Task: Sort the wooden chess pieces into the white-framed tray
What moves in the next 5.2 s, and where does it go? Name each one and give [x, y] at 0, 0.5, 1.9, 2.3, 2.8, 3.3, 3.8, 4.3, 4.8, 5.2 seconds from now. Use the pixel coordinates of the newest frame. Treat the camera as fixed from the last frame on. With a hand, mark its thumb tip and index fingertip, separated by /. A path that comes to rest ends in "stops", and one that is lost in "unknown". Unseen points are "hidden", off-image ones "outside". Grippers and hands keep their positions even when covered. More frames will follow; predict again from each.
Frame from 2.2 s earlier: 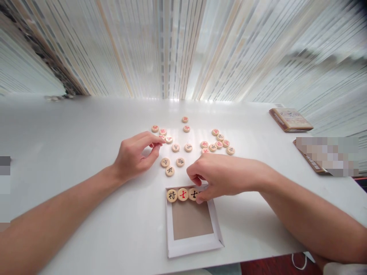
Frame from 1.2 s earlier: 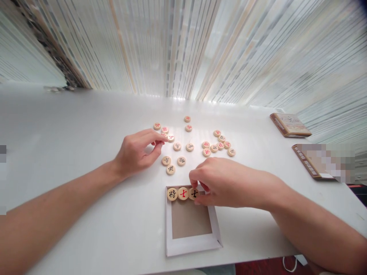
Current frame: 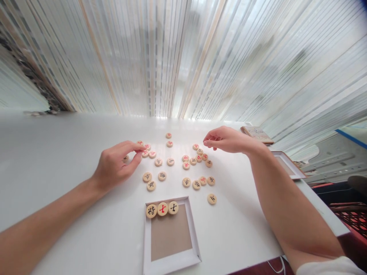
wooden chess piece with red 相: [169, 136] [169, 136] [169, 137] [166, 149] [156, 161] [157, 166] [157, 167] [157, 165] [161, 169] [158, 169]
left hand: [140, 153]/[146, 153] [141, 122]/[144, 120] [149, 144]/[152, 143] [167, 150]/[167, 156] [159, 162]/[165, 167] [159, 167]/[165, 170] [161, 170]/[164, 172] [160, 171]/[162, 163] [161, 175]/[167, 166] [162, 176]/[167, 168]
right hand: [205, 144]/[206, 147] [194, 150]/[196, 155] [165, 140]/[168, 140] [165, 158]/[166, 149] [155, 167]/[154, 162] [157, 169]/[156, 164] [157, 171]/[158, 168] [159, 164]/[158, 161] [155, 179]/[159, 170] [156, 172]/[161, 173]

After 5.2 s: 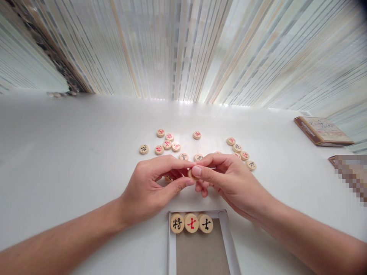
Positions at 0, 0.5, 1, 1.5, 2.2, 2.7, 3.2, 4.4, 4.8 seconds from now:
left hand: [192, 180]/[201, 170] [189, 177]/[203, 166] [195, 186]/[206, 173] [191, 179]/[204, 167] [188, 174]/[196, 168] [191, 180]/[196, 170] [186, 175]/[201, 170] [192, 178]/[194, 161] [190, 175]/[195, 164]
right hand: [188, 175]/[193, 177] [184, 191]/[189, 174] [185, 181]/[195, 185] [184, 187]/[182, 172] [185, 187]/[181, 172] [185, 185]/[182, 173] [187, 180]/[183, 176] [188, 186]/[187, 164] [188, 185]/[185, 162]

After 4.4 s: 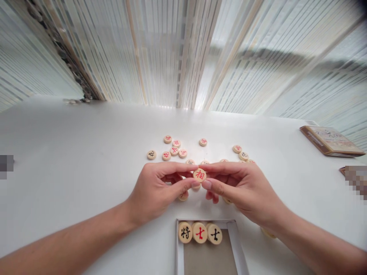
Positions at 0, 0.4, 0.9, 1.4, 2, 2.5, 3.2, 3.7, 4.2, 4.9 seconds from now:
wooden chess piece with red 相: [200, 176] [200, 176] [201, 181] [201, 179] [201, 185] [202, 185] [203, 183] [229, 210] [236, 238] [226, 230]
left hand: [201, 185]/[203, 168] [199, 181]/[204, 170] [204, 189]/[206, 177] [204, 191]/[207, 172] [205, 194]/[219, 184] [208, 196]/[216, 179] [197, 186]/[203, 187] [193, 188]/[204, 191] [191, 186]/[203, 192] [190, 186]/[203, 191]
right hand: [198, 193]/[197, 171] [198, 191]/[195, 169] [198, 189]/[195, 182] [199, 180]/[203, 198] [192, 190]/[202, 194] [195, 189]/[204, 196] [200, 196]/[194, 180] [232, 220]/[219, 207] [245, 248]/[233, 245] [234, 240]/[228, 238]

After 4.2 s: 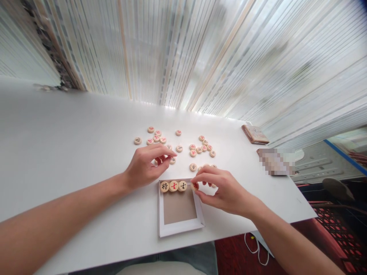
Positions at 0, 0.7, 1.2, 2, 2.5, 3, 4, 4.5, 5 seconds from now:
wooden chess piece with red 相: [158, 134] [158, 134] [158, 134] [158, 134] [158, 134] [159, 129] [166, 140] [167, 146] [168, 146]
left hand: [169, 158]/[176, 159] [168, 158]/[176, 159] [150, 131]/[154, 131] [145, 130]/[151, 125] [157, 134]/[162, 133] [159, 133]/[159, 130] [168, 138]/[166, 143] [172, 143]/[169, 148] [171, 146]/[169, 148]
right hand: [199, 190]/[192, 188] [194, 189]/[191, 190] [176, 134]/[177, 138] [177, 133]/[178, 136] [181, 129]/[181, 134] [179, 130]/[180, 134] [163, 143]/[161, 140] [165, 149]/[163, 144] [165, 148]/[165, 145]

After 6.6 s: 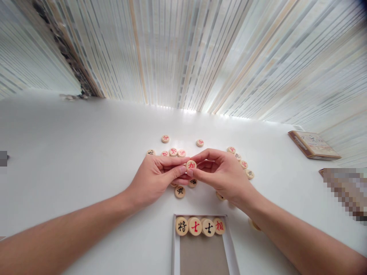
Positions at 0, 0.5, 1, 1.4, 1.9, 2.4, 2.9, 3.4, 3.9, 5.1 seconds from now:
left hand: [194, 168]/[196, 160] [194, 170]/[198, 157] [194, 170]/[197, 159] [193, 173]/[200, 159] [192, 167]/[190, 161] [192, 169]/[190, 155] [194, 168]/[191, 158] [194, 168]/[192, 169] [200, 174]/[195, 161] [193, 170]/[200, 158]
right hand: [184, 177]/[190, 167] [189, 165]/[192, 168] [184, 181]/[191, 166] [186, 177]/[194, 170] [188, 169]/[188, 161] [188, 168]/[187, 159] [190, 163]/[182, 158] [187, 167]/[182, 164] [189, 168]/[189, 165] [185, 171]/[187, 166]

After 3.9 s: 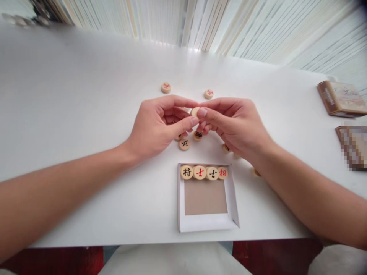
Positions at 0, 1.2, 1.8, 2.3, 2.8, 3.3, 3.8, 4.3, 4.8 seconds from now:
wooden chess piece with red 相: [196, 114] [193, 112] [194, 114] [198, 114] [197, 114] [192, 110] [193, 111] [205, 111] [235, 172]
left hand: [208, 120]/[201, 107] [199, 117]/[208, 102] [201, 121]/[209, 105] [198, 111]/[206, 109] [199, 111]/[203, 112] [198, 116]/[195, 108] [194, 107]/[195, 106] [192, 103]/[193, 105] [185, 104]/[192, 109]
right hand: [194, 110]/[193, 113] [189, 116]/[191, 114] [189, 117]/[193, 118] [190, 127]/[193, 117] [188, 127]/[193, 118] [192, 111]/[189, 113] [193, 121]/[189, 110] [202, 115]/[200, 116] [238, 178]/[234, 169]

